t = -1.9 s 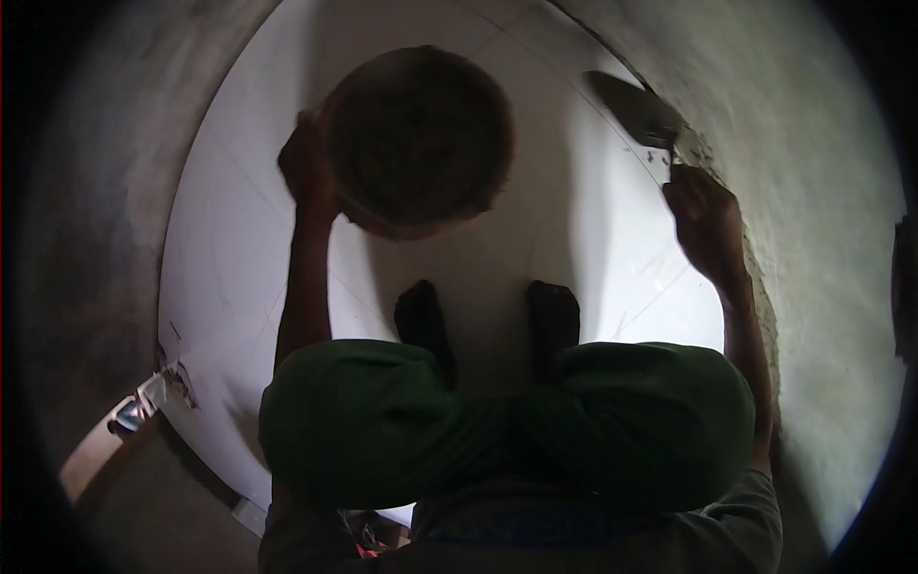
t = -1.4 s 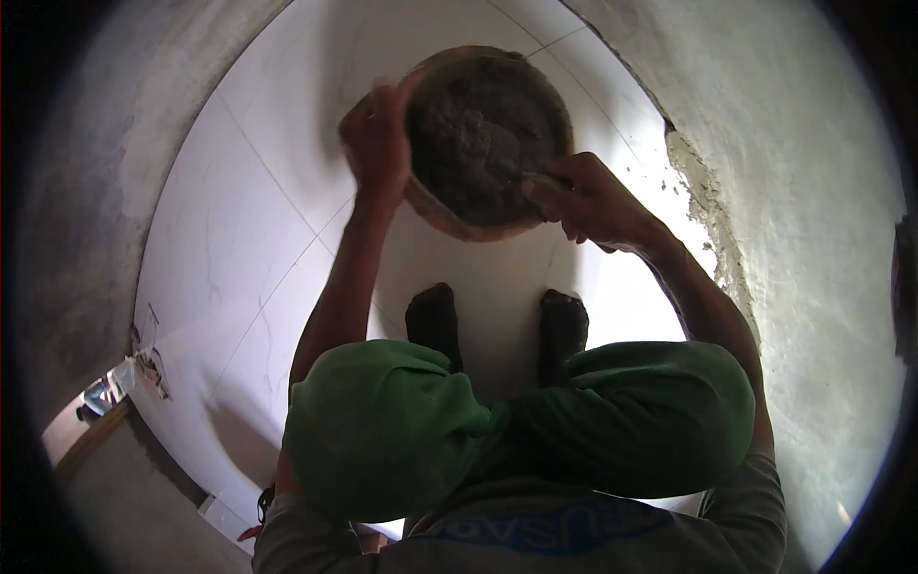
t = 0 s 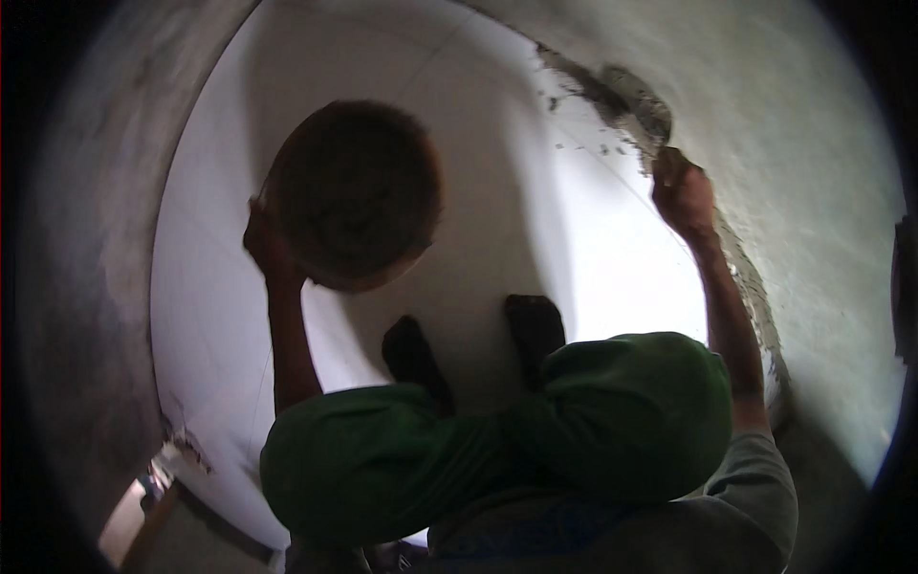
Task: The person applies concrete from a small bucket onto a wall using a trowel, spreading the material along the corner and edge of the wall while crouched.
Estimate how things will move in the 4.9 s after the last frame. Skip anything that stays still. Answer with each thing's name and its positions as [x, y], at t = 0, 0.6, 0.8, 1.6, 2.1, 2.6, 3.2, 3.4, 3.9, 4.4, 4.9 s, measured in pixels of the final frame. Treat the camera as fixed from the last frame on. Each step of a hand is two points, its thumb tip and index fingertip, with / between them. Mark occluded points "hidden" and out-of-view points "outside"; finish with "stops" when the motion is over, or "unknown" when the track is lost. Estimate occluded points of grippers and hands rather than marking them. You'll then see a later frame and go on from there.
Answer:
orange bucket of concrete: [353, 195] [376, 188] [360, 194] [320, 222] [310, 223] [302, 222] [289, 222] [280, 226] [288, 220] [280, 227] [311, 212]
pointed masonry trowel: [644, 116] [392, 188] [369, 160] [533, 53] [575, 82] [599, 115] [653, 157] [698, 177] [668, 179] [644, 169] [597, 121]
left hand: [276, 202]/[270, 199] [274, 168]/[305, 188] [259, 205]/[277, 206] [232, 235]/[260, 245] [230, 241]/[251, 253] [231, 237]/[242, 245] [235, 241]/[221, 234] [228, 247]/[214, 238] [230, 237]/[227, 240] [228, 242]/[221, 238] [252, 233]/[231, 227]
right hand: [657, 160]/[656, 151] [441, 199]/[455, 206] [429, 175]/[449, 193] [554, 102]/[559, 87] [592, 125]/[593, 125] [608, 162]/[610, 160] [663, 212]/[664, 203] [691, 229]/[698, 219] [676, 206]/[674, 208] [666, 206]/[668, 214] [633, 172]/[634, 175]

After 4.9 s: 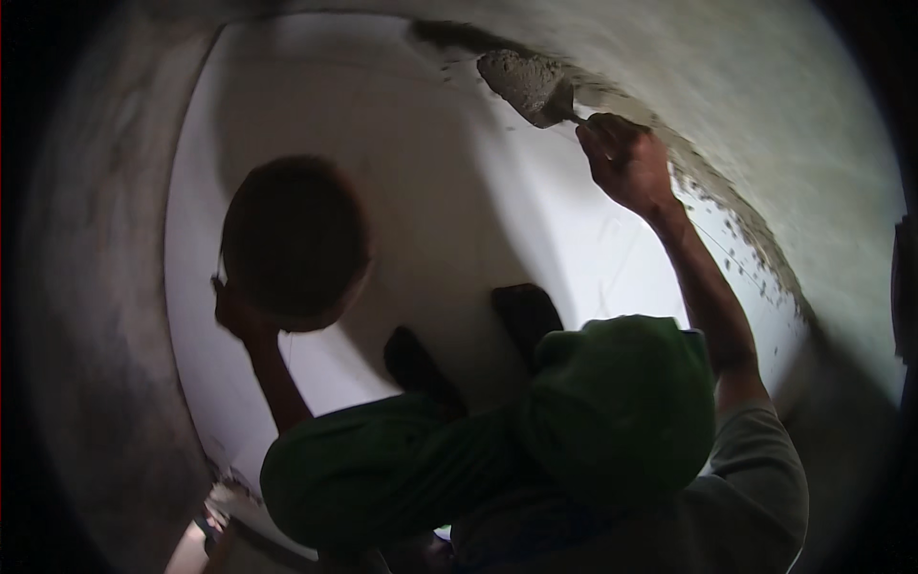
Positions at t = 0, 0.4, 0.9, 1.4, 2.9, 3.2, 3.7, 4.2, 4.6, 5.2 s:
orange bucket of concrete: [297, 243] [295, 241] [289, 251] [281, 254] [281, 256] [305, 224] [266, 252] [270, 246] [228, 255] [228, 255]
pointed masonry trowel: [536, 90] [353, 91] [583, 91] [700, 172] [723, 190] [517, 128] [341, 197] [271, 189] [400, 17] [443, 31]
left hand: [246, 274]/[227, 273] [218, 261]/[233, 264] [235, 287]/[230, 286] [236, 293]/[213, 289] [249, 287]/[222, 279] [233, 251]/[232, 249] [226, 240]/[262, 236] [238, 251]/[255, 253] [195, 292]/[210, 288] [199, 321]/[200, 313]
right hand: [586, 133]/[590, 137] [415, 135]/[415, 116] [594, 142]/[599, 131] [702, 210]/[706, 209] [724, 234]/[726, 233] [572, 182]/[570, 173] [377, 204]/[397, 205] [300, 185]/[331, 189] [421, 29]/[434, 40] [460, 61]/[462, 50]

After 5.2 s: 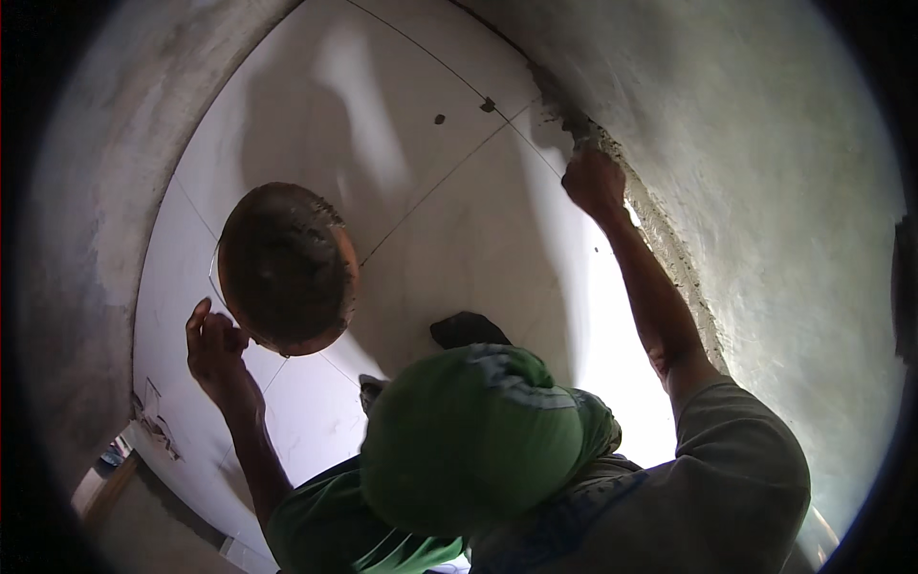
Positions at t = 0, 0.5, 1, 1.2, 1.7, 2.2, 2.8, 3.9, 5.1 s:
orange bucket of concrete: [287, 268] [287, 268] [306, 262] [318, 250] [300, 208] [283, 192] [286, 192] [296, 179] [263, 213]
pointed masonry trowel: [577, 126] [563, 85] [321, 207] [321, 255] [286, 214] [480, 51] [488, 71] [272, 183] [513, 58]
left hand: [222, 321]/[223, 310] [165, 284]/[164, 261] [213, 261]/[237, 264] [210, 239]/[233, 254] [190, 209]/[213, 206] [185, 208]/[209, 197] [186, 204]/[213, 202] [192, 169]/[216, 174] [183, 217]/[209, 210]
right hand: [577, 166]/[581, 153] [575, 139]/[575, 134] [390, 222]/[392, 207] [366, 265]/[379, 253] [321, 222]/[350, 235] [507, 68]/[510, 87] [512, 110]/[523, 103] [302, 183]/[319, 187] [515, 104]/[529, 100]

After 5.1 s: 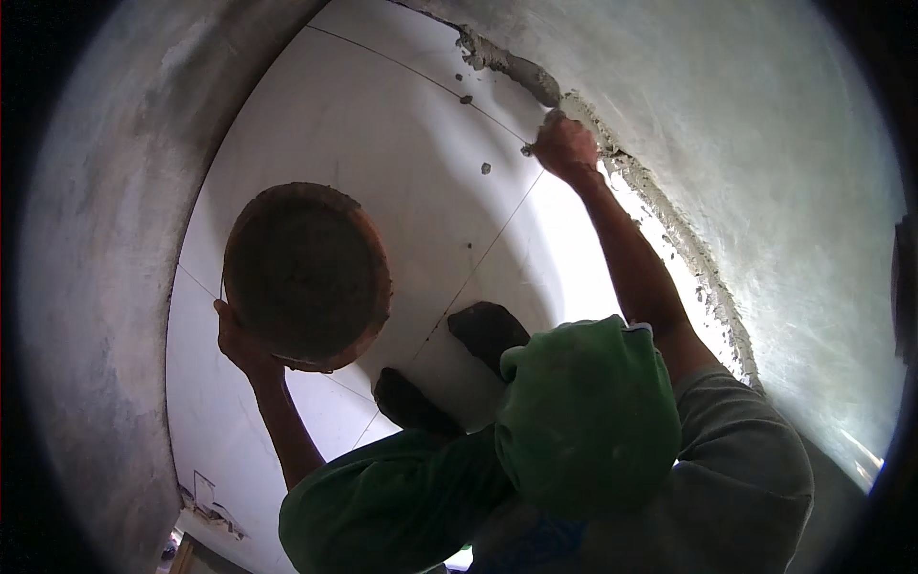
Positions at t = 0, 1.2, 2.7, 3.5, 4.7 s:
orange bucket of concrete: [307, 277] [338, 254] [321, 279] [318, 279] [325, 266]
pointed masonry trowel: [538, 85] [414, 185] [442, 23] [471, 32] [368, 241]
left hand: [222, 301]/[247, 287] [245, 260]/[257, 254] [226, 307]/[253, 296] [225, 305]/[250, 297] [228, 269]/[266, 279]
right hand: [549, 132]/[556, 124] [492, 214]/[491, 201] [449, 71]/[457, 59] [490, 68]/[496, 60] [407, 242]/[412, 231]

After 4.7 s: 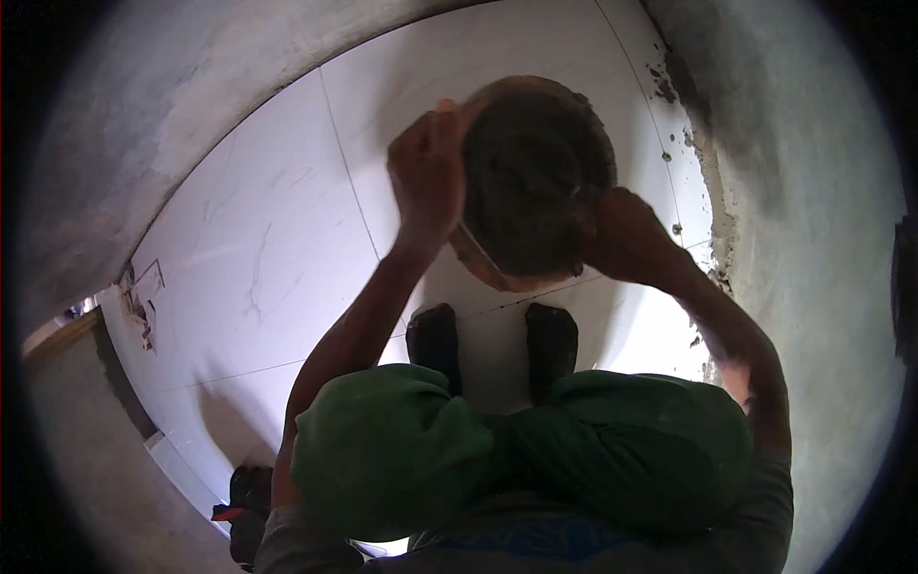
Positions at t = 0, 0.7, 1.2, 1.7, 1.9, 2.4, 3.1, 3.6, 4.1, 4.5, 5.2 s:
orange bucket of concrete: [531, 182] [485, 184] [478, 188] [471, 193] [482, 186] [556, 184] [489, 186] [476, 193] [477, 192] [471, 188] [455, 182]
pointed masonry trowel: [552, 194] [624, 54] [664, 43] [666, 48] [686, 40] [551, 196] [657, 30] [639, 13] [663, 33] [686, 86] [709, 172]
left hand: [439, 103]/[457, 143] [375, 137]/[403, 157] [366, 139]/[397, 168] [375, 146]/[388, 165] [370, 138]/[396, 154] [492, 99]/[486, 147] [378, 137]/[406, 161] [363, 143]/[394, 170] [368, 137]/[394, 168] [359, 132]/[384, 158] [364, 127]/[385, 145]
right hand: [587, 222]/[592, 217] [677, 96]/[661, 106] [657, 83]/[660, 83] [671, 84]/[675, 89] [689, 71]/[687, 72] [585, 225]/[589, 236] [678, 52]/[666, 67] [631, 44]/[641, 49] [649, 65]/[656, 69] [663, 110]/[664, 114] [700, 213]/[700, 217]

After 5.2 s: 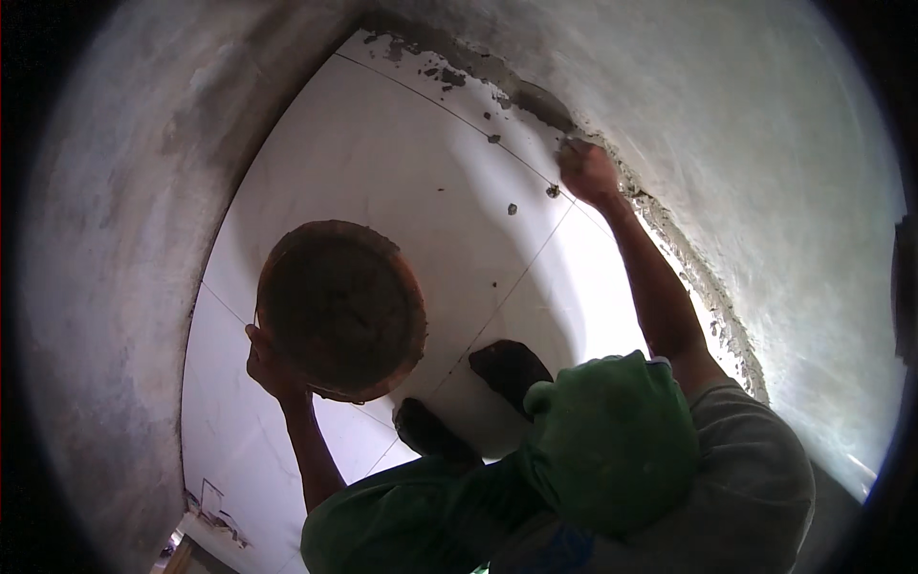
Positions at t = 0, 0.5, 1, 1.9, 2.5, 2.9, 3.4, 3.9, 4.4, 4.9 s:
orange bucket of concrete: [341, 310] [332, 307] [335, 306] [303, 333] outside outside outside outside outside outside
pointed masonry trowel: [546, 110] [654, 189] [690, 236] [579, 73] [863, 329] hidden outside [133, 559] [146, 568] outside
left hand: [248, 327]/[275, 323] [244, 324]/[272, 331] [263, 324]/[261, 325] [269, 311]/[294, 311] outside outside outside unknown
right hand: [566, 155]/[571, 157] [651, 239]/[653, 234] [685, 282]/[688, 280] [631, 160]/[633, 167] [872, 374]/[879, 376] unknown

